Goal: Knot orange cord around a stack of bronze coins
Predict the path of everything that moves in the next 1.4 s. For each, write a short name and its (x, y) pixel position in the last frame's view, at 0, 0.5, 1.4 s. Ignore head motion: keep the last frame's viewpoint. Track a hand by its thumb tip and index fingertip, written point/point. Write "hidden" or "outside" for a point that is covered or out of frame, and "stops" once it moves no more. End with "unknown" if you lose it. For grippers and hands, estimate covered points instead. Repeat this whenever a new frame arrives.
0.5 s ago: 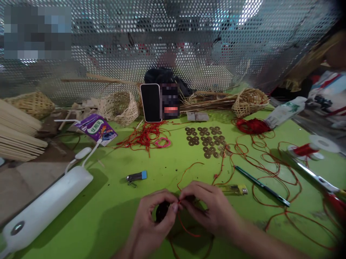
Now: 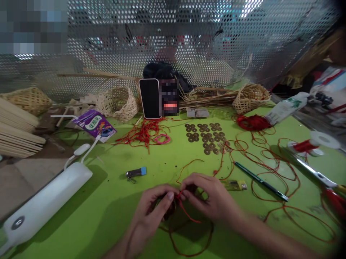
orange cord: (184, 212) (182, 215) (182, 191)
stack of bronze coins: (169, 207) (164, 202) (172, 200)
left hand: (175, 194)/(180, 199) (181, 195)/(181, 206) (178, 192)/(178, 192)

